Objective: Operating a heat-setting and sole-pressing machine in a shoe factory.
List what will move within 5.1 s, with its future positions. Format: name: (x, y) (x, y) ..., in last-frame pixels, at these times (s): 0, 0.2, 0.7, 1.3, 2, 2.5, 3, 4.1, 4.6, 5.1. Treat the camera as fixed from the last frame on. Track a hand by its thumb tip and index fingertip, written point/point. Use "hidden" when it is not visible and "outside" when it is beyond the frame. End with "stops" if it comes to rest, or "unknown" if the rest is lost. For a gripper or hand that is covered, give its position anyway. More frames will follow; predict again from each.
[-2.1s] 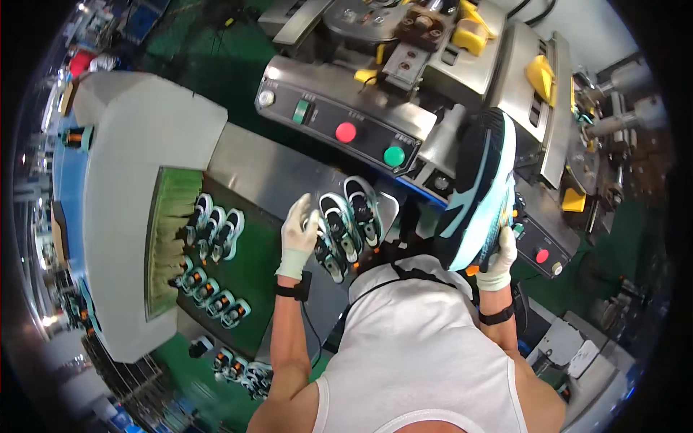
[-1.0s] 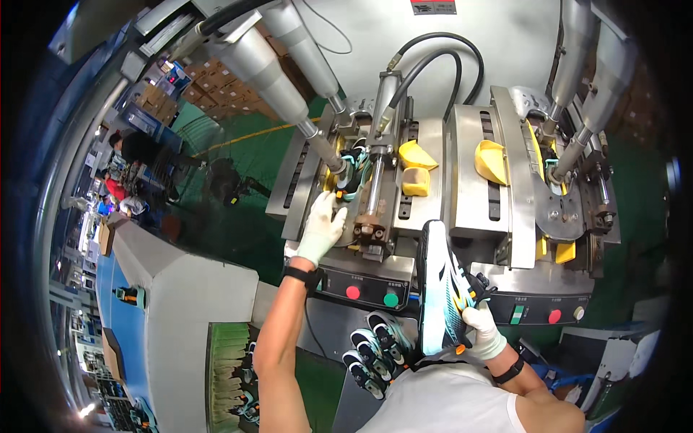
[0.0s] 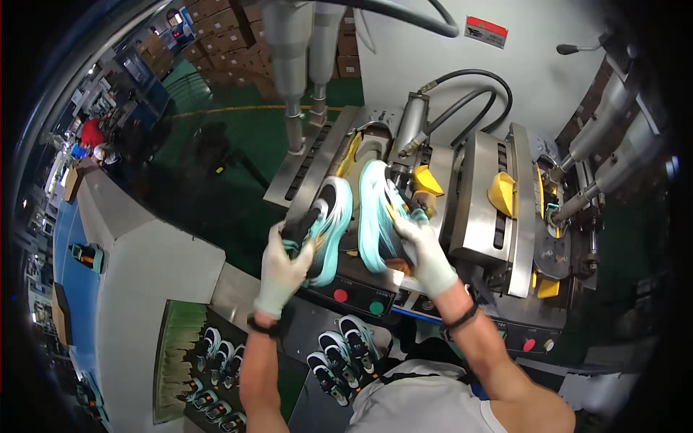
black and turquoise sneaker: (383, 216) (356, 176) (395, 158) (355, 164) stops
black and turquoise sneaker: (323, 231) (294, 311) (307, 389) (306, 410) (405, 414) outside hidden hidden hidden hidden
black and turquoise sneaker: (327, 378) (327, 378) (327, 378) (327, 378) (429, 412) outside hidden hidden hidden hidden
black and turquoise sneaker: (552, 211) (552, 211) (552, 211) (552, 211) (552, 211) (552, 211) (552, 211) (552, 211) (552, 211) (515, 225)
black and turquoise sneaker: (235, 367) (235, 367) (235, 367) (235, 367) hidden hidden hidden (286, 387) (512, 363) (566, 362)
left hand: (311, 244)/(292, 224) (290, 328)/(274, 314) (322, 398)/(305, 402) (320, 412)/(313, 409) (385, 413)/(385, 402) outside/(575, 417) outside/(563, 426) (289, 392)/(282, 381) (491, 348)/(501, 312) (513, 227)/(505, 204)
right hand: (399, 220)/(394, 206) (359, 168)/(361, 166) (368, 165)/(370, 165) (341, 372)/(338, 343) (432, 416)/(446, 398) unknown

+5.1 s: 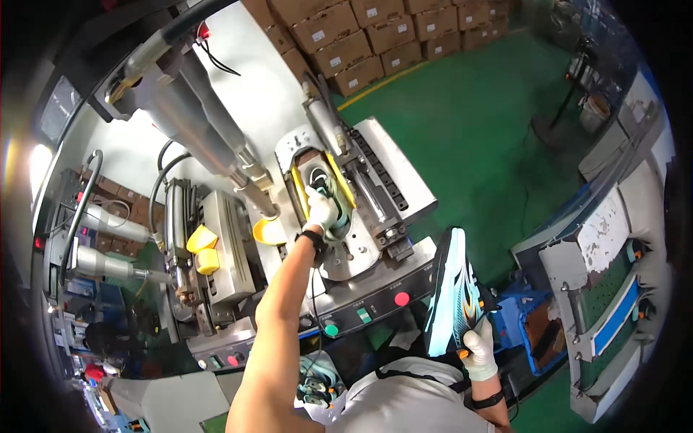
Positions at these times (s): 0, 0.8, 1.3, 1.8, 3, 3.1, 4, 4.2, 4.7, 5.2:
black and turquoise sneaker: (314, 394) (314, 394) (314, 394) (307, 390) (620, 326) (622, 328) hidden hidden hidden hidden
black and turquoise sneaker: (326, 199) (293, 413) (315, 426) outside (629, 274) (628, 271) hidden hidden hidden hidden
black and turquoise sneaker: (456, 292) (332, 188) (327, 178) stops
black and turquoise sneaker: outside outside outside outside hidden hidden outside outside (302, 400) (285, 325)
left hand: (331, 199)/(309, 190) (302, 432)/(296, 427) (345, 418)/(331, 425) outside (616, 285)/(621, 257) (619, 281)/(623, 252) outside outside outside/(249, 412) (208, 288)/(194, 281)
right hand: (467, 334)/(462, 299) (328, 198)/(342, 176) (337, 322)/(313, 302) (310, 392)/(301, 375) (628, 319)/(631, 325) (632, 317)/(634, 324) (417, 346)/(423, 332) (417, 353)/(423, 337) (294, 399)/(295, 396) (300, 349)/(298, 321)

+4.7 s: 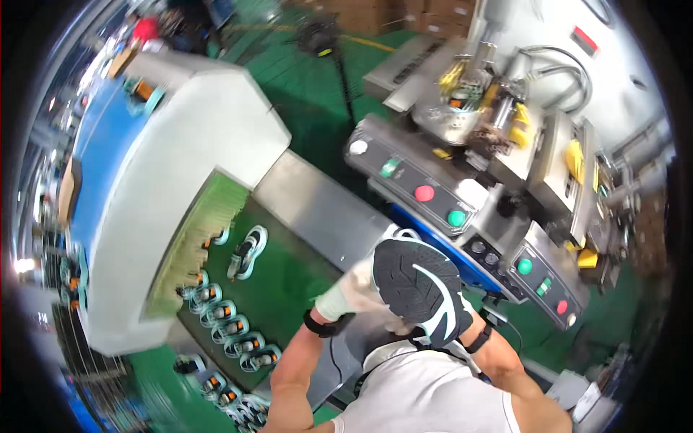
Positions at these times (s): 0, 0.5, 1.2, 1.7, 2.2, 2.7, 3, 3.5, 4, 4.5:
black and turquoise sneaker: (463, 95) (469, 100) (434, 124) (352, 281) (364, 271) (360, 280) stops
black and turquoise sneaker: (420, 290) (534, 238) (497, 127) (460, 109) (471, 102) (464, 93) (464, 93) hidden hidden hidden
black and turquoise sneaker: (261, 358) (261, 358) (261, 358) (261, 358) (261, 358) (263, 358) (260, 350) (311, 305) (570, 301) (593, 310)
left hand: (391, 304)/(395, 257) (459, 114)/(450, 91) (422, 132)/(405, 110) (359, 295)/(341, 287) (373, 283)/(354, 274) (273, 362)/(252, 366) (248, 347)/(246, 349) (323, 312)/(315, 305) (577, 261)/(598, 242) (585, 238)/(595, 217)
right hand: (422, 284)/(409, 277) (542, 273)/(529, 245) (506, 137)/(494, 130) (451, 105)/(467, 111) (459, 89)/(454, 92) (457, 223)/(462, 191) (438, 241)/(449, 213) (382, 326)/(391, 291) (560, 324)/(558, 299) (585, 331)/(578, 311)

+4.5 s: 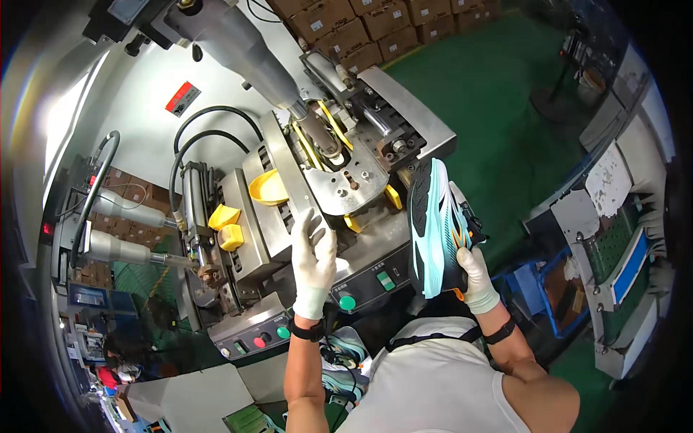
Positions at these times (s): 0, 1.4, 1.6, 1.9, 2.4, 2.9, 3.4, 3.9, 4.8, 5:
black and turquoise sneaker: (341, 384) (341, 384) (341, 384) (341, 384) (341, 384) (326, 378) (356, 353) (553, 300) hidden hidden
black and turquoise sneaker: (344, 353) (344, 353) (344, 353) (344, 353) (344, 353) (337, 350) (364, 343) (602, 315) hidden hidden
black and turquoise sneaker: hidden (349, 172) (339, 231) (331, 367) (338, 406) (338, 390) stops
black and turquoise sneaker: (442, 228) (434, 234) (374, 192) (343, 150) (351, 150) stops
left hand: (329, 236)/(311, 211) (332, 182)/(334, 178) (333, 262)/(329, 252) (329, 394)/(332, 391) (354, 406)/(343, 411) (350, 386)/(328, 390) (369, 367)/(354, 360) (544, 332)/(547, 298) (340, 408)/(333, 406) outside
right hand: (462, 251)/(444, 233) (444, 263)/(447, 234) (388, 194)/(392, 183) (342, 157)/(352, 158) (339, 243)/(329, 214) (354, 348)/(339, 325) (367, 347)/(372, 334) (601, 331)/(608, 322) (461, 303)/(456, 287) (421, 319)/(417, 305)

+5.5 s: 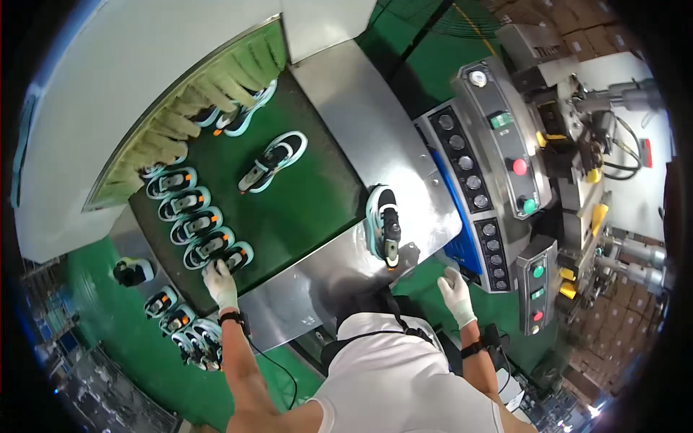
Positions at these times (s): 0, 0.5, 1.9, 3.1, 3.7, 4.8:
black and turquoise sneaker: hidden hidden (534, 98) (356, 221) (374, 224) (374, 224)
black and turquoise sneaker: (273, 161) (273, 161) (540, 264) (554, 118) (560, 107) hidden
black and turquoise sneaker: (231, 261) (245, 250) (245, 250) (245, 250) (233, 269) (554, 338)
left hand: (219, 259)/(214, 258) (249, 213)/(229, 195) (543, 107)/(541, 85) (373, 230)/(353, 220) (233, 262)/(218, 268) (585, 294)/(600, 284)
right hand: (443, 281)/(451, 270) (441, 283)/(450, 269) (555, 295)/(554, 269) (549, 98)/(544, 97) (488, 198)/(511, 174) (537, 352)/(535, 326)

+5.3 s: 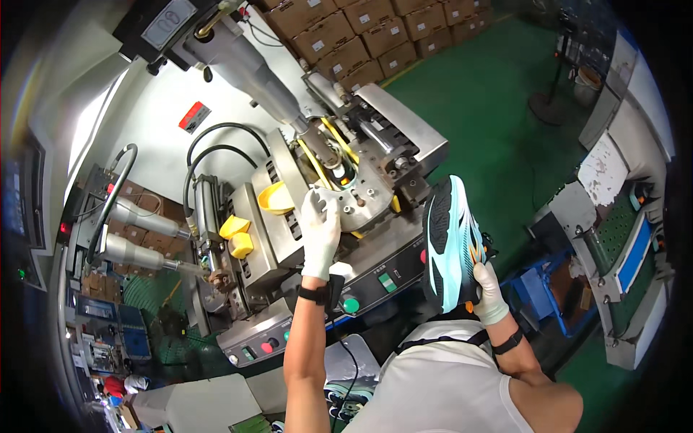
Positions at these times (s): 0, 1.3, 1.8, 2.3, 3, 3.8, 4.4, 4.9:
black and turquoise sneaker: (349, 396) hidden hidden (346, 366) (341, 366) (652, 278) (655, 272) hidden
black and turquoise sneaker: (357, 393) (357, 393) (357, 393) (357, 393) (342, 381) (629, 222) (633, 214) hidden
black and turquoise sneaker: (339, 169) (340, 195) (362, 362) (351, 412) stops
black and turquoise sneaker: (455, 245) (408, 215) (336, 169) (311, 222) hidden hidden hidden hidden
left hand: (334, 200)/(316, 188) (337, 215)/(339, 206) (356, 379)/(351, 376) (371, 371)/(354, 373) (356, 385)/(346, 382) (613, 232)/(616, 203) (475, 305)/(468, 290) outside
right hand: (475, 265)/(458, 244) (436, 235)/(432, 229) (341, 170)/(351, 170) (348, 295)/(332, 275) (350, 362)/(357, 344) (639, 270)/(650, 274) (520, 295)/(518, 275) (446, 328)/(449, 318)

